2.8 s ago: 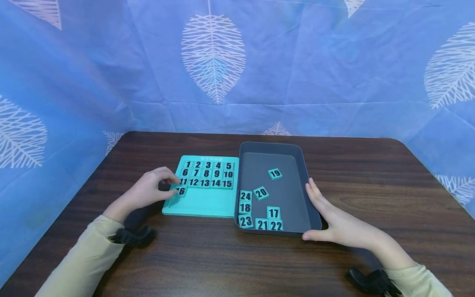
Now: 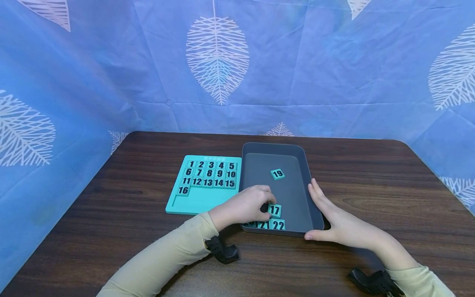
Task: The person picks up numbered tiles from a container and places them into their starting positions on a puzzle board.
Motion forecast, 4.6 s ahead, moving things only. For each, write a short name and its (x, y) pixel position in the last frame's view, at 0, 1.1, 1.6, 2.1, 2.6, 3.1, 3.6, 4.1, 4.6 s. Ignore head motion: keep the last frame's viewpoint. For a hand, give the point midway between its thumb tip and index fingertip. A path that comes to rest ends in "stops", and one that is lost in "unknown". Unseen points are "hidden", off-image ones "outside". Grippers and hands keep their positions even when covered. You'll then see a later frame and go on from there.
teal number tile 17: (275, 210) (246, 193) (229, 190) (209, 191) (198, 191) stops
left hand: (279, 210) (250, 194) (234, 192) (213, 191) (202, 191) (199, 193) (199, 192) (198, 192) (216, 188)

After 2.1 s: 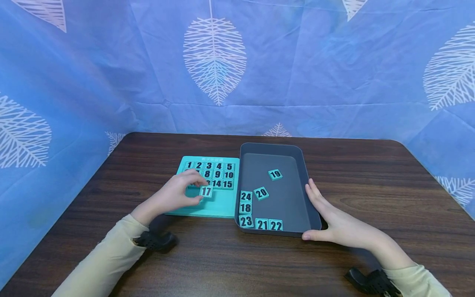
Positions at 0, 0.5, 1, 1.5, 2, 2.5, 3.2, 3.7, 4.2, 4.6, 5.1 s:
teal number tile 17: (206, 192) (195, 192) stops
left hand: (211, 192) (200, 192) (197, 193) (196, 193) (196, 193) (214, 189) (253, 200) (257, 206) stops

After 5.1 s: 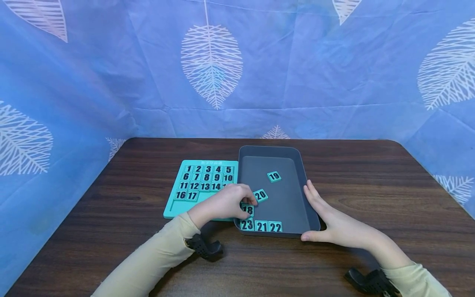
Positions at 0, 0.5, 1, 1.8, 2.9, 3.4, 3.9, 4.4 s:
teal number tile 18: (248, 210) (248, 210) (250, 197) (225, 190) (203, 196) stops
left hand: (258, 211) (260, 212) (261, 198) (236, 191) (214, 197) (214, 197) (214, 197) (225, 186)

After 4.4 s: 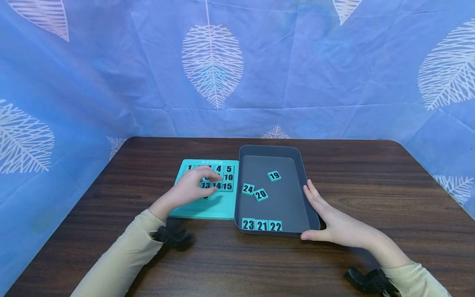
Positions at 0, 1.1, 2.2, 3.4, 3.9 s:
teal number tile 19: (274, 176) (274, 176) (275, 175) (282, 181) (283, 183)
left hand: (225, 185) (277, 171) (284, 172) (287, 181) (293, 185)

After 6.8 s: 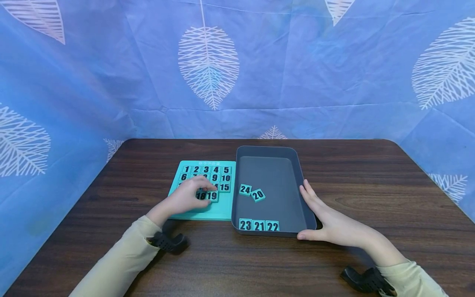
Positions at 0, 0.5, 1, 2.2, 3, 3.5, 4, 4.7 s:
teal number tile 20: (258, 196) (258, 196) (258, 196) (258, 196) (258, 195) (258, 198) (259, 196) (245, 193)
left hand: (220, 196) (219, 197) (218, 197) (271, 189) (269, 197) (267, 197) (269, 196) (255, 193)

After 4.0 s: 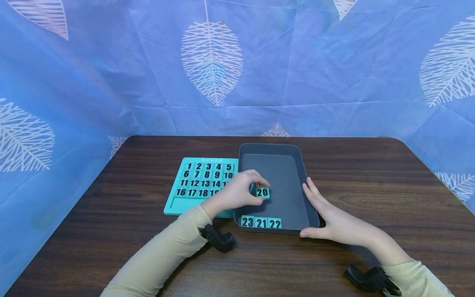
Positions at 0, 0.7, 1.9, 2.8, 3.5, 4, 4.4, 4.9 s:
teal number tile 20: (262, 193) (248, 190) (225, 194) stops
left hand: (272, 193) (258, 191) (236, 193) (235, 194) (240, 186) (264, 197) (273, 211) (273, 221)

